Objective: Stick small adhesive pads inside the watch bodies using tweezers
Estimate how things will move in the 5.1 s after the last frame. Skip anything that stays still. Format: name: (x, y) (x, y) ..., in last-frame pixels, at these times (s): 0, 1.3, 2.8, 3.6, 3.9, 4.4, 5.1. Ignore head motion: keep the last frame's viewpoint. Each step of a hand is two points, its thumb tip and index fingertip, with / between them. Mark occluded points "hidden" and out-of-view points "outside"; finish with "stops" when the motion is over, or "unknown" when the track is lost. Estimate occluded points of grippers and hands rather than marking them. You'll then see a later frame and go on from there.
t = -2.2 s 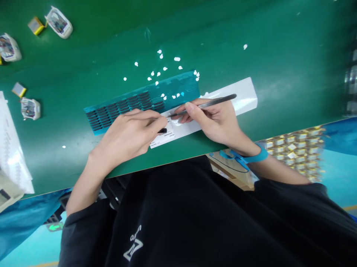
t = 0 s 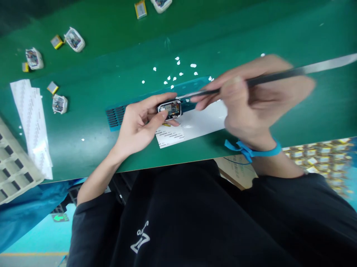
metal tweezers: (254, 82) (268, 76) (182, 124) (189, 115) (189, 117) (188, 111) (216, 83)
black watch body with battery: (170, 111) (176, 114) (125, 89) (102, 70) (29, 9) (36, 33) (36, 33)
white watch body with battery: (75, 40) (75, 40) (75, 40) (75, 40) (53, 53) (41, 60) hidden
left hand: (170, 106)/(181, 93) (162, 102)/(171, 98) (145, 79)/(132, 97) (143, 79)/(129, 82) (89, 44)/(70, 33) (55, 67)/(41, 62) (169, 83)/(154, 79)
right hand: (219, 77)/(202, 89) (220, 64)/(208, 38) (172, 117)/(154, 116) (174, 107)/(155, 100) (173, 106)/(156, 102) (173, 99)/(155, 95) (191, 79)/(187, 89)

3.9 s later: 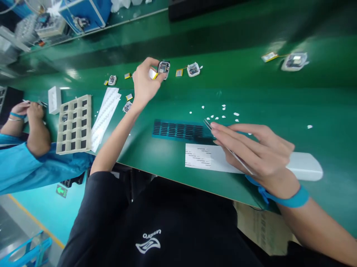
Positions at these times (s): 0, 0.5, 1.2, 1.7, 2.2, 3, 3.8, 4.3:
metal tweezers: (229, 148) (228, 144) (258, 133) (230, 151) (229, 155) (243, 144) (234, 146) (230, 144)
black watch body with battery: (163, 70) (160, 79) stops
white watch body with battery: (140, 79) (134, 80) (211, 123) (212, 131) (208, 132) (206, 132) stops
left hand: (167, 80)/(161, 73) (136, 84)/(131, 80) (219, 121)/(208, 115) (216, 130)/(224, 125) (215, 129)/(221, 126) (218, 128)/(213, 130) (214, 132)/(212, 133) (214, 131)/(211, 133)
right hand: (214, 137)/(212, 130) (217, 132)/(210, 126) (237, 124)/(231, 129) (217, 130)/(215, 127) (214, 132)/(209, 131) (216, 128)/(210, 125) (226, 128)/(212, 127) (229, 126)/(214, 121)

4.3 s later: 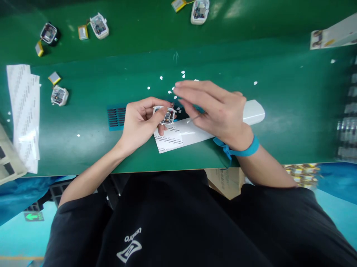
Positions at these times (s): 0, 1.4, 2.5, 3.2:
metal tweezers: (192, 119) (221, 93) (229, 75) (237, 79)
white watch body with battery: (165, 116) (163, 138) (166, 125) (181, 119)
small white adhesive pad: hidden hidden (185, 112) (183, 119)
left hand: (174, 108)/(172, 111) (175, 144)/(174, 142) (174, 127)/(174, 126) (194, 134)/(186, 110)
right hand: (188, 98)/(172, 94) (212, 59)/(191, 108) (209, 74)/(203, 89) (212, 75)/(203, 99)

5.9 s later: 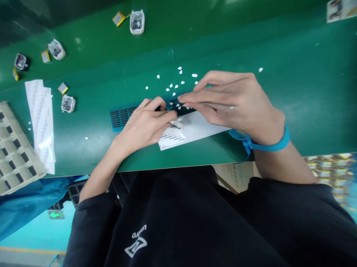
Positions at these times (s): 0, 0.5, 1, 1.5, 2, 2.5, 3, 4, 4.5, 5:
metal tweezers: hidden (236, 109) (203, 134) (194, 141) (196, 127) (203, 120) (201, 120) (196, 109) (188, 108) (180, 118)
white watch body with battery: (174, 124) (151, 90) (152, 98) (158, 103) (156, 98) (155, 97) (83, 44) (83, 48) stops
white watch body with battery: (56, 50) (56, 50) (56, 50) (56, 50) (56, 50) (56, 50) (56, 50) (143, 93) (165, 109) (161, 112)
left hand: (171, 122)/(174, 123) (148, 82)/(152, 97) (156, 93)/(144, 107) (162, 101)/(147, 112) (161, 95)/(151, 101) (160, 93)/(150, 98) (100, 57)/(89, 51) (138, 84)/(137, 64) (168, 104)/(163, 98) (166, 107)/(167, 103)

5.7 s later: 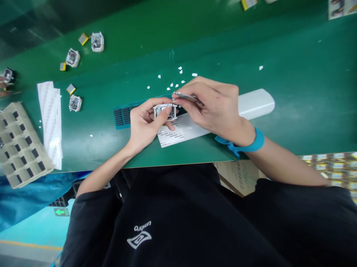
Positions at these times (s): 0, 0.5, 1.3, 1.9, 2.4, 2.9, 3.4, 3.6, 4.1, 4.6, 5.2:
metal tweezers: (187, 97) (189, 92) (179, 123) (188, 96) (192, 96) (188, 100) (214, 69) (207, 77) (203, 80) (204, 79) (210, 88)
white watch body with battery: (165, 112) (165, 111) (165, 115) (168, 119) (168, 128) (166, 129) (164, 120) (173, 121) (175, 123) (175, 123) (161, 105)
small white adhesive pad: hidden hidden hidden hidden hidden hidden (181, 114) (173, 119) (171, 121) (171, 120) hidden
left hand: (173, 109)/(174, 104) (170, 109)/(171, 103) (169, 109)/(164, 112) (179, 117)/(170, 114) (172, 131)/(174, 132) (172, 132)/(175, 132) (171, 121)/(175, 119) (180, 132)/(181, 119) (181, 136)/(186, 123) (181, 137)/(184, 124) (165, 109)/(168, 103)
right hand: (175, 98)/(168, 99) (189, 90)/(173, 88) (186, 107)/(167, 107) (168, 109)/(174, 113) (176, 105)/(187, 121) (176, 110)/(183, 124) (190, 76)/(192, 96) (183, 81)/(186, 104) (179, 89)/(183, 108) (178, 89)/(184, 108) (186, 102)/(187, 113)

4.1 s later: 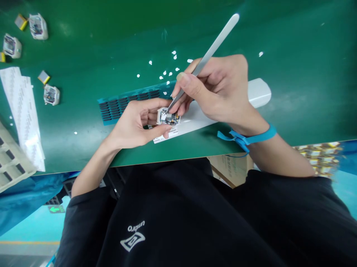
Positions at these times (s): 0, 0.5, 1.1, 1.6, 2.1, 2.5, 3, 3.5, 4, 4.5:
metal tweezers: (202, 64) (204, 62) (208, 75) (195, 94) (204, 89) (215, 83) (188, 122) (181, 125) stops
white watch body with battery: (169, 117) (169, 117) (153, 97) (163, 118) (162, 117) (119, 70) (138, 80) (140, 83) (140, 83) (137, 78)
left hand: (176, 132)/(181, 117) (175, 133)/(178, 118) (157, 101)/(161, 94) (166, 119)/(169, 117) (165, 118)/(168, 116) (119, 55)/(120, 68) (140, 82)/(128, 94) (143, 85)/(129, 98) (144, 83)/(133, 96) (144, 80)/(133, 86)
right hand: (172, 76)/(178, 100) (171, 76)/(179, 100) (180, 93)/(182, 105) (178, 101)/(173, 106) unknown

